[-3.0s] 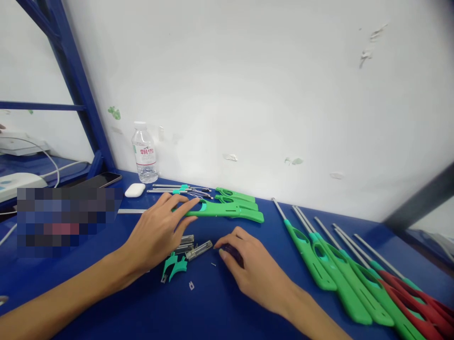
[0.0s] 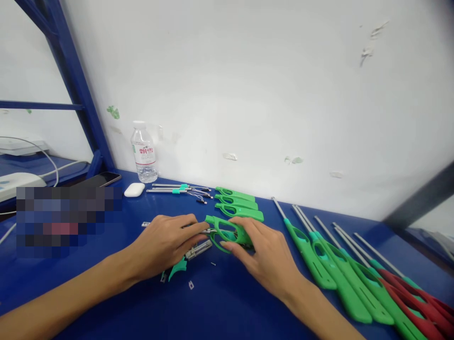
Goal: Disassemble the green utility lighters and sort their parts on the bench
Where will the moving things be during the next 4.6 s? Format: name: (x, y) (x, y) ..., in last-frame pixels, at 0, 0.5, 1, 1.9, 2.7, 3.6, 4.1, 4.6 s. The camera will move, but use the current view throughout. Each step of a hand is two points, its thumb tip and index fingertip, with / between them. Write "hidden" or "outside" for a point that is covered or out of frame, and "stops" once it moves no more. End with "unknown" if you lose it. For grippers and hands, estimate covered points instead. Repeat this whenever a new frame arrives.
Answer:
green utility lighter body (main shell half): (237, 238) (238, 239) (234, 228) (229, 220) (240, 231) (232, 224) (236, 226) (235, 227)
green lighter cover shell half: (234, 230) (254, 209) (251, 225) (245, 260) stops
metal nozzle tube with wires: (147, 225) (196, 222) (192, 213) (186, 207) (185, 216) (189, 210) (193, 214) (194, 214)
clear fuel tank: hidden (252, 237) (254, 226) (201, 237) (182, 274) (227, 261) (240, 252) (241, 252)
teal lighter trigger: hidden (224, 232) (219, 224) (210, 269) stops
left hand: (202, 236)/(209, 230) (192, 222)/(199, 219) (184, 216)/(193, 210) (181, 209)/(190, 206) (184, 213)/(192, 212) (185, 209)/(193, 208) (190, 216)/(197, 213) (191, 217)/(197, 214)
right hand: (225, 239)/(227, 223) (257, 203)/(248, 217) unknown

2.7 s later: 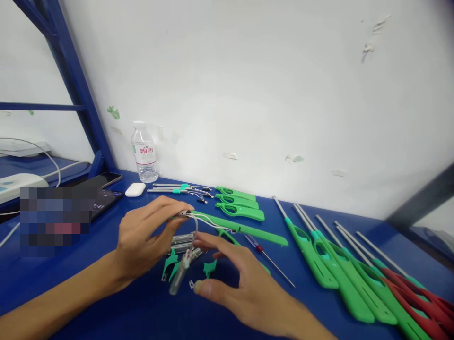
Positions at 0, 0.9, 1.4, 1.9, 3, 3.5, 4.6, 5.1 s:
green utility lighter body (main shell half): (240, 230) (232, 223) (236, 225) (235, 226) (228, 212) (228, 211) (234, 223) (236, 226)
metal nozzle tube with wires: (184, 214) (189, 208) (193, 213) (193, 213) (186, 203) (186, 203) (185, 213) (189, 212)
clear fuel tank: (181, 272) (227, 260) (240, 250) (241, 250) hidden hidden (237, 290) (237, 290)
left hand: (183, 212)/(192, 211) (185, 208)/(192, 207) (190, 215)/(196, 212) (191, 215)/(196, 212) (186, 205)/(190, 201) (187, 206)/(190, 202) (196, 213)/(197, 212) (196, 214)/(203, 205)
right hand: (194, 291)/(196, 237) (214, 245)/(203, 239) (221, 238)/(218, 263) (217, 239)/(216, 261) (222, 241)/(220, 253) (215, 256)/(221, 270) (235, 231)/(234, 213) (236, 234)/(234, 215)

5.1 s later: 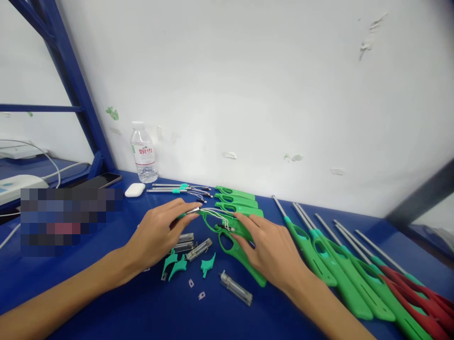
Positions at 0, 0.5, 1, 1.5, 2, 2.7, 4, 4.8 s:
green utility lighter body (main shell half): (236, 225) (237, 227) (246, 211) (246, 211) (245, 211) (244, 211) (229, 224) (208, 185)
metal nozzle tube with wires: (189, 212) (188, 215) (177, 201) (175, 206) (174, 205) (173, 202) (167, 195) (167, 195)
left hand: (195, 214)/(202, 204) (198, 217)/(203, 212) (187, 201)/(190, 195) (186, 206)/(189, 205) (184, 205)/(183, 204) (185, 202)/(184, 199) (198, 213)/(206, 207) (181, 184)/(184, 181)
right hand: (235, 233)/(234, 215) (236, 234)/(234, 217) (250, 218)/(252, 206) (250, 217)/(253, 207) (249, 217)/(251, 207) (251, 217)/(251, 206) (233, 227)/(234, 220) (246, 262)/(250, 252)

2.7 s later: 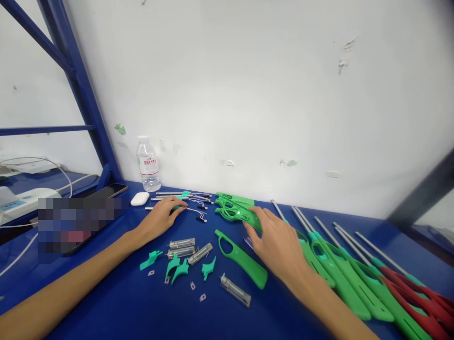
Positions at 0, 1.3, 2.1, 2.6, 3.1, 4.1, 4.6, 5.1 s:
green utility lighter body (main shell half): (243, 215) (228, 227) (208, 192) (207, 190) (207, 190) (223, 221) (225, 226) (226, 227)
green lighter cover shell half: (243, 261) (243, 261) (241, 259) (241, 257) (234, 253) (232, 219) (228, 225) (229, 227)
metal nozzle tube with wires: (176, 209) (170, 202) stops
left hand: (187, 209)/(186, 206) (199, 218)/(206, 213) (183, 192)/(185, 189) (185, 193)/(185, 193) (185, 193)/(185, 193) (201, 215)/(205, 206) stops
right hand: (249, 221)/(249, 211) (231, 231)/(233, 225) (245, 264)/(249, 255) (250, 264)/(252, 255) (247, 253)/(247, 254) (234, 227)/(237, 217) (228, 237)/(229, 221) (230, 237)/(228, 222)

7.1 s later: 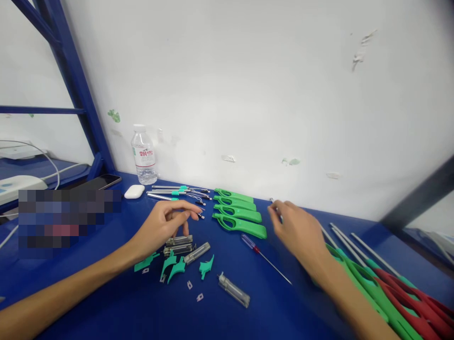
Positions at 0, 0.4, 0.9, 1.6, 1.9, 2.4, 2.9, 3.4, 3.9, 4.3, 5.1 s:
screwdriver with purple and red handle: (258, 251) (258, 251) (258, 251) (258, 251) (258, 251) (258, 251) (258, 251) (257, 258) (261, 207) (269, 204) (263, 214)
green utility lighter: (307, 255) (307, 258) (274, 217) (230, 231) (222, 233) (214, 229) (216, 218) (215, 215) (210, 210) (211, 213) (211, 219)
left hand: (194, 211)/(201, 214) (194, 210)/(200, 215) (195, 220)/(207, 213) (202, 232)/(214, 220) (203, 239)/(211, 229) (203, 236)/(207, 230) (196, 224)/(206, 218) (197, 222)/(204, 212) (194, 219)/(196, 216) (193, 220)/(190, 227) (200, 229)/(183, 232)
right hand: (272, 211)/(273, 214) (286, 225)/(295, 228) (257, 215)/(259, 212) (229, 240)/(239, 235) (224, 244)/(229, 233) (234, 232)/(229, 218) (265, 209)/(266, 225) (244, 245)/(252, 250) (268, 200)/(267, 203) (276, 203)/(278, 199) (260, 215)/(262, 205)

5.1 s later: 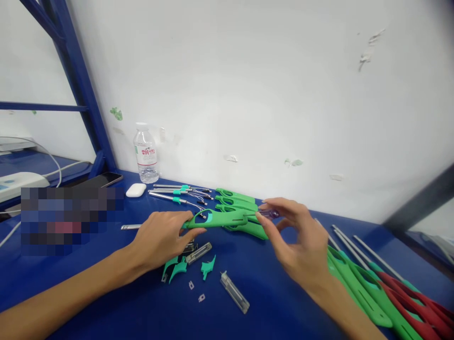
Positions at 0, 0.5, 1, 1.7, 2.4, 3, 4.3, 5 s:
green utility lighter: (216, 219) (216, 220) (217, 222) (220, 230) stops
left hand: (202, 229)/(185, 231) (202, 229)/(186, 231) (203, 230)/(186, 233) (205, 237)/(186, 239) stops
right hand: (263, 216)/(266, 206) (268, 214)/(266, 207) (279, 203)/(277, 198) (276, 201)/(270, 196) (275, 201)/(271, 197) (279, 199)/(272, 195) (279, 198)/(273, 191) (282, 197)/(276, 189)

